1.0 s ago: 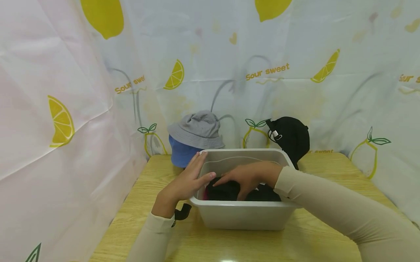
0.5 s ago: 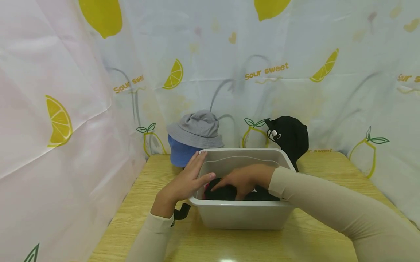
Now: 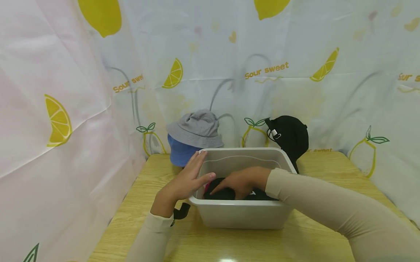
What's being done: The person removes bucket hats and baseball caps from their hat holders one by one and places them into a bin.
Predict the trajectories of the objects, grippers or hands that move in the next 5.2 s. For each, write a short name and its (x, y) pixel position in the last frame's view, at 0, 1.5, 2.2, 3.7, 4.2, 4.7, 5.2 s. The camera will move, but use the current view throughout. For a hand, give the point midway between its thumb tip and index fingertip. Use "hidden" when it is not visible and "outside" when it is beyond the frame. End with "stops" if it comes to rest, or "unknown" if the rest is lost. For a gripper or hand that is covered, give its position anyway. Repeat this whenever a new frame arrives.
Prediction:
right hand: (220, 200) (220, 201) (221, 201) (234, 158) (243, 145) (257, 132) (269, 126)

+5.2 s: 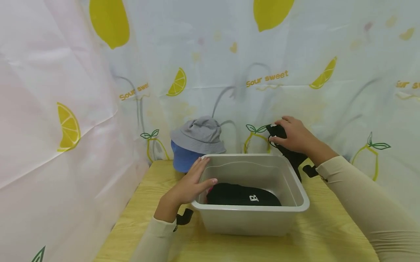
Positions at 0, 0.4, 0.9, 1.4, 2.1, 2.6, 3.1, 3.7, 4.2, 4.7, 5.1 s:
black baseball cap with metal buckle: (289, 145) (290, 144) (290, 144) (290, 143) (290, 143) (290, 142) (291, 142) (290, 142) (292, 140) (296, 136) (299, 131)
right hand: (270, 131) (276, 130) (279, 128) unknown

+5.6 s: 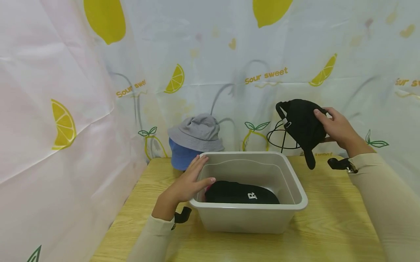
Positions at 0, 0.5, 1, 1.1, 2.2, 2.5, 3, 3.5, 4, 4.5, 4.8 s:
black baseball cap with metal buckle: (304, 124) (306, 117) (308, 113) (308, 111) (301, 106) (301, 105) (297, 106) (290, 109) (281, 119) (271, 128) (269, 130)
right hand: (313, 111) (315, 103) (316, 100) (316, 98) (309, 92) (309, 91) (305, 90) (299, 93) (288, 103) (276, 111) (273, 113)

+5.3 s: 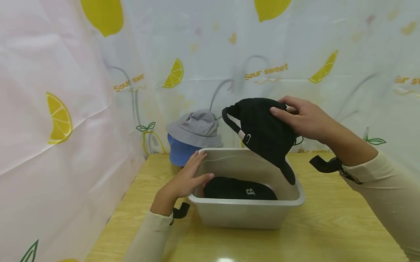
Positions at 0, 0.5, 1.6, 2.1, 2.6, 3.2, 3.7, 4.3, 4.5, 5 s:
black baseball cap with metal buckle: (264, 129) (259, 136) (250, 163) (243, 170) (238, 175) (234, 182) (234, 185) (233, 187) stops
right hand: (269, 112) (263, 119) (249, 146) (241, 153) (233, 161) (224, 168) (223, 176) (220, 186) (219, 189) (216, 196)

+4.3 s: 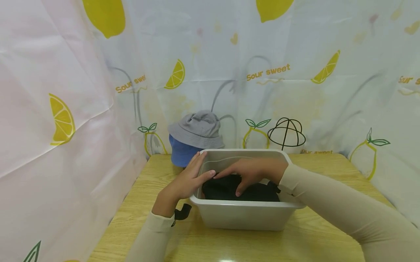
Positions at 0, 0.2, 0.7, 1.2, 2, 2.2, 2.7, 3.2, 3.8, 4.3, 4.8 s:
right hand: (222, 188) (221, 190) (218, 197) (218, 198) (213, 198) (214, 196) (215, 188) (225, 176) (246, 161) (271, 154) (289, 157)

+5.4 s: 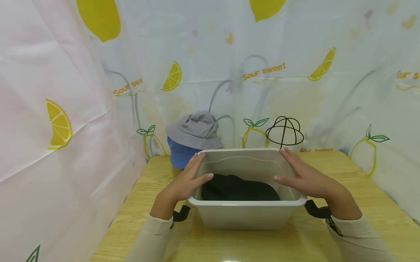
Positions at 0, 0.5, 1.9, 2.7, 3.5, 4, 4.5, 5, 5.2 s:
gray bucket hat: (195, 130) (195, 130) (195, 130) (195, 130) (195, 130) (202, 131) (202, 131) (202, 130) (203, 128)
right hand: (275, 163) (270, 165) (268, 171) unknown

